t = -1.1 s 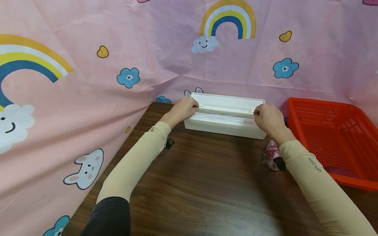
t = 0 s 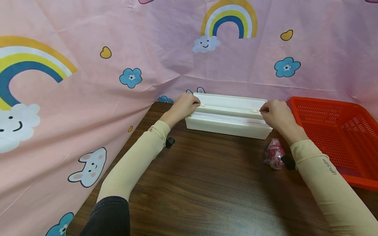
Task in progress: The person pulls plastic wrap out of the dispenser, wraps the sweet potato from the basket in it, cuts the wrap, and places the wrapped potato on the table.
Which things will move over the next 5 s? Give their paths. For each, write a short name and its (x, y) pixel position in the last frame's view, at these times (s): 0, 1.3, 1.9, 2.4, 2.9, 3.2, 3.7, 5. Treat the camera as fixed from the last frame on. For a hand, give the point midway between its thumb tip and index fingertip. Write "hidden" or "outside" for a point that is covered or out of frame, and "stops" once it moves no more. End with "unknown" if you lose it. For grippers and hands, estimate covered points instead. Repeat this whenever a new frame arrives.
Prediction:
clear plastic wrap sheet: (228, 113) (230, 109) (230, 108) (230, 108) (230, 107) (230, 105) (231, 104) (231, 101)
left hand: (195, 105) (194, 95) (194, 92) (194, 90) (193, 88) (193, 86) (192, 84) (191, 77)
right hand: (255, 112) (258, 107) (260, 105) (262, 101) (262, 99) (262, 98) (264, 95) (269, 86)

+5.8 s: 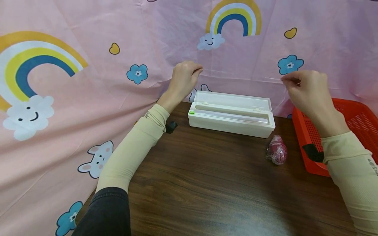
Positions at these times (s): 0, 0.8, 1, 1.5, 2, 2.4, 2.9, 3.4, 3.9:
clear plastic wrap sheet: (236, 94) (237, 94) (238, 97) (239, 108) (235, 127) (229, 142) (228, 149) stops
left hand: (197, 69) (198, 69) (197, 73) (196, 96) (188, 132) (184, 153) (183, 163) stops
right hand: (276, 78) (280, 78) (281, 82) (285, 101) (279, 135) (267, 159) (258, 176) (254, 179) (252, 181)

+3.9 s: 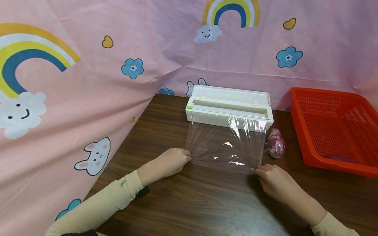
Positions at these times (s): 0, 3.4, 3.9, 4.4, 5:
purple sweet potato: (340, 158) hidden hidden hidden (304, 123)
left hand: (182, 160) (186, 171) stops

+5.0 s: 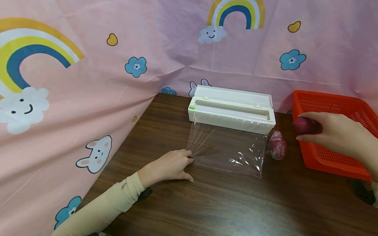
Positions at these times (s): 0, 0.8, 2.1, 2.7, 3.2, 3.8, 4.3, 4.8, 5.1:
clear plastic wrap sheet: (227, 147) (226, 147) (217, 140) (218, 141) (221, 141) (225, 143) stops
purple sweet potato: (307, 125) (254, 129) (226, 146) (225, 151) (226, 151) stops
left hand: (187, 171) (187, 171) (187, 171) (186, 171) (186, 170) (186, 170) (186, 165) (188, 161) (190, 162)
right hand: (291, 130) (242, 133) (216, 149) (215, 153) (220, 152) (242, 165) (246, 169) (247, 166) (246, 164)

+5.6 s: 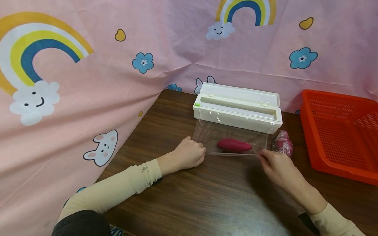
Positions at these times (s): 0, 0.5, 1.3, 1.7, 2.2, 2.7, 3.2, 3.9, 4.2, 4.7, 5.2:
clear plastic wrap sheet: (232, 138) (232, 136) (234, 133) (233, 132) (231, 132) (229, 132) (227, 131) (231, 129) (231, 129) (232, 127) (233, 127)
purple sweet potato: (234, 146) (234, 146) (235, 140) (235, 137) (234, 136) (235, 136) (232, 133) (231, 133) (229, 133) stops
left hand: (195, 154) (194, 146) (196, 134) (197, 128) (197, 130) (198, 131) (196, 129) (207, 132) (209, 132) (213, 132) (216, 131)
right hand: (252, 157) (255, 156) (260, 144) (259, 136) (255, 137) (249, 134) (226, 137) (227, 133) (224, 133) stops

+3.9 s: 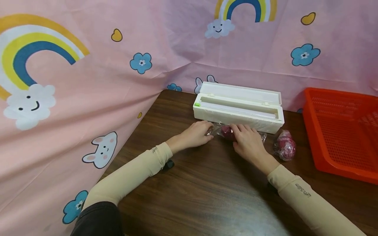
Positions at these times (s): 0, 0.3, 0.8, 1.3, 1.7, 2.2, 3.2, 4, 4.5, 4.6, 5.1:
left hand: (207, 132) (209, 132) (213, 133) (217, 131) (222, 134) (221, 134) (220, 134) (219, 131) (219, 128) (219, 128) (212, 117)
right hand: (227, 133) (225, 133) (223, 133) (223, 134) (223, 134) (242, 140) (234, 137) (234, 135) (235, 134) (237, 133) (259, 121)

